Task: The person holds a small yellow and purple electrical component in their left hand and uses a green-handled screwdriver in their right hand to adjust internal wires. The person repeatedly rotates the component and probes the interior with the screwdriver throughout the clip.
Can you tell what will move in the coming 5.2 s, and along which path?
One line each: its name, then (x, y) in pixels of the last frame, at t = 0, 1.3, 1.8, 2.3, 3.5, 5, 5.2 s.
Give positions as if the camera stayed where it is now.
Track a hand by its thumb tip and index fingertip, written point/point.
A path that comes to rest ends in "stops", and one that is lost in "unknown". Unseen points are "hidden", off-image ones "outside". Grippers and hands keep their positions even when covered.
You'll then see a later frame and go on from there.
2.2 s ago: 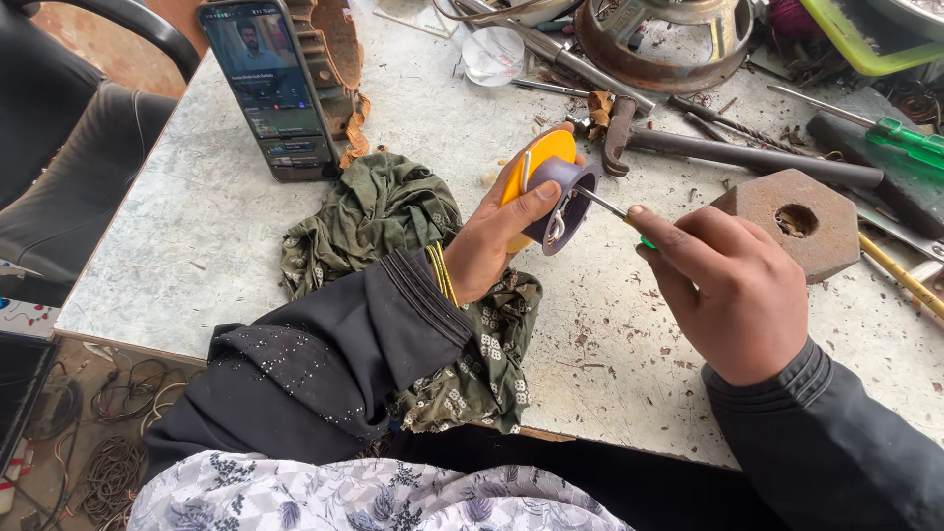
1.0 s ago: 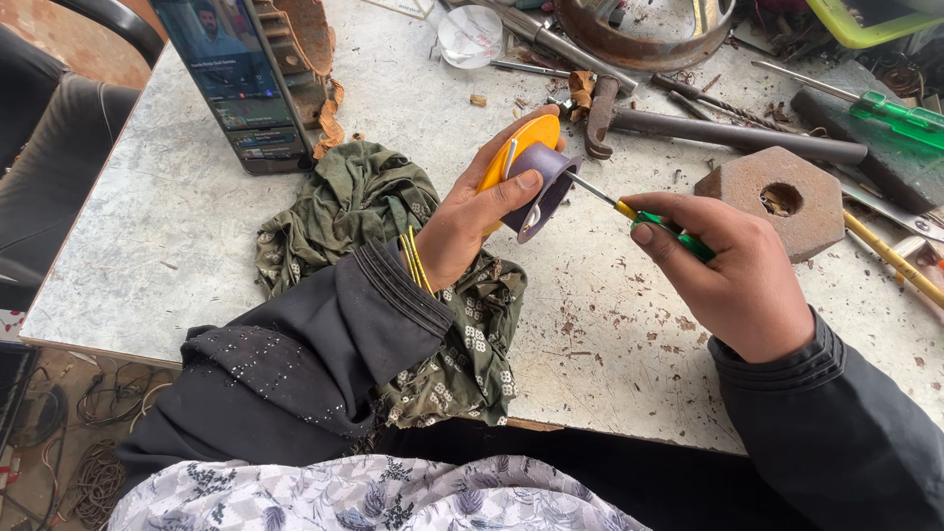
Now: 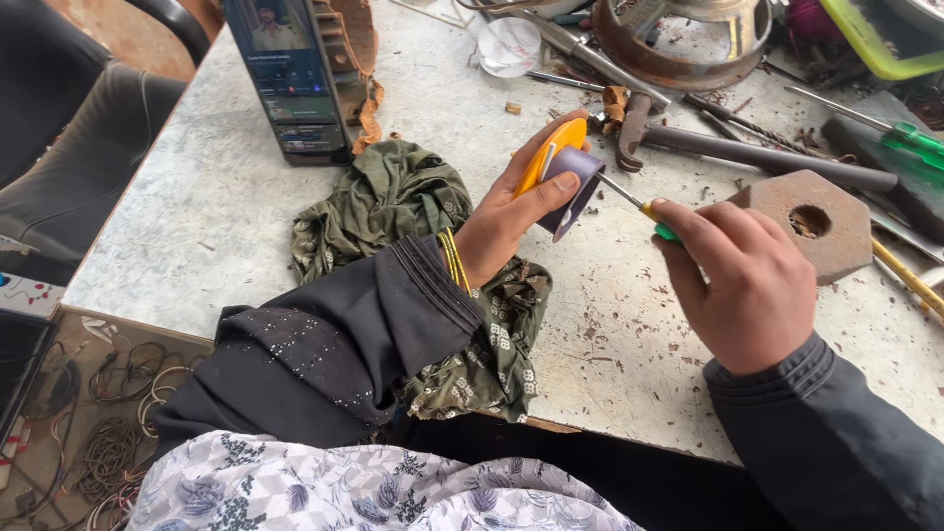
yellow and purple electrical component: (562, 177) (559, 177) (564, 182) (552, 173) (613, 238) stops
green-handled screwdriver with yellow collar: (659, 220) (660, 219) (661, 221) (676, 223) (635, 287) stops
left hand: (568, 181)/(576, 117) (568, 184)/(574, 114) (573, 189)/(580, 120) (542, 152)/(578, 141) (604, 234)/(646, 233) (603, 227)/(644, 257) (598, 224)/(645, 253)
right hand: (661, 239)/(662, 210) (653, 234)/(670, 213) (656, 233)/(666, 212) (646, 246)/(685, 223) (651, 283)/(656, 237) (652, 286)/(660, 244) (653, 287)/(662, 243)

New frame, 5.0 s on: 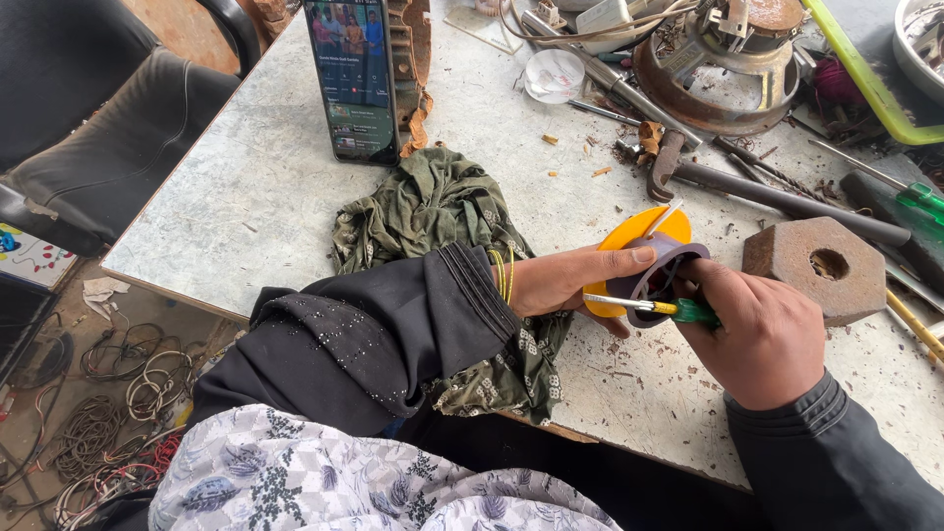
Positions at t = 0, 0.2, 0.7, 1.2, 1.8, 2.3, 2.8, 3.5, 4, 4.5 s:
yellow and purple electrical component: (649, 264) (650, 266) (619, 202) (591, 169) (598, 180) (599, 182) (606, 186) (610, 182) (604, 185) (606, 189)
green-handled screwdriver with yellow collar: (670, 308) (672, 310) (714, 248) (687, 251) (685, 255) (686, 257) (694, 266) (695, 252) (696, 245) (694, 253)
left hand: (645, 250)/(675, 283) (641, 246)/(677, 280) (594, 175)/(642, 189) (571, 153)/(606, 145) (601, 179)/(622, 156) (598, 184)/(617, 154) (606, 202)/(620, 153) (620, 234)/(632, 139) (621, 232)/(628, 138) (620, 222)/(620, 146)
right hand: (679, 312)/(693, 272) (682, 312)/(696, 271) (691, 272)/(720, 240) (686, 274)/(683, 251) (688, 270)/(677, 236) (702, 268)/(676, 235) (725, 259)/(678, 245) (690, 280)/(692, 239) (692, 266)/(702, 235) (681, 267)/(690, 242)

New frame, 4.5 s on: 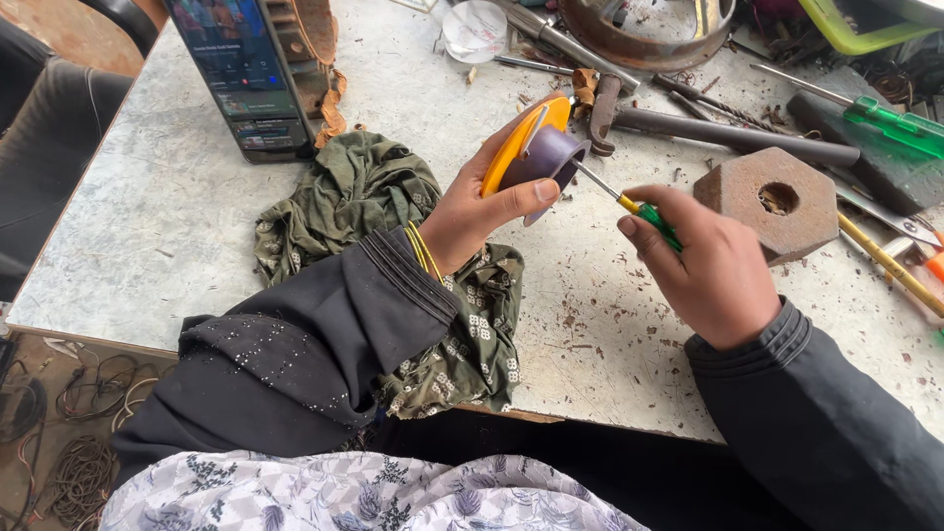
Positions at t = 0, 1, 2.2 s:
left hand: (552, 191)/(545, 107) (539, 196)/(538, 101) (532, 180)/(529, 112)
right hand: (626, 228)/(633, 200) (651, 216)/(610, 225) (649, 216)/(615, 219)

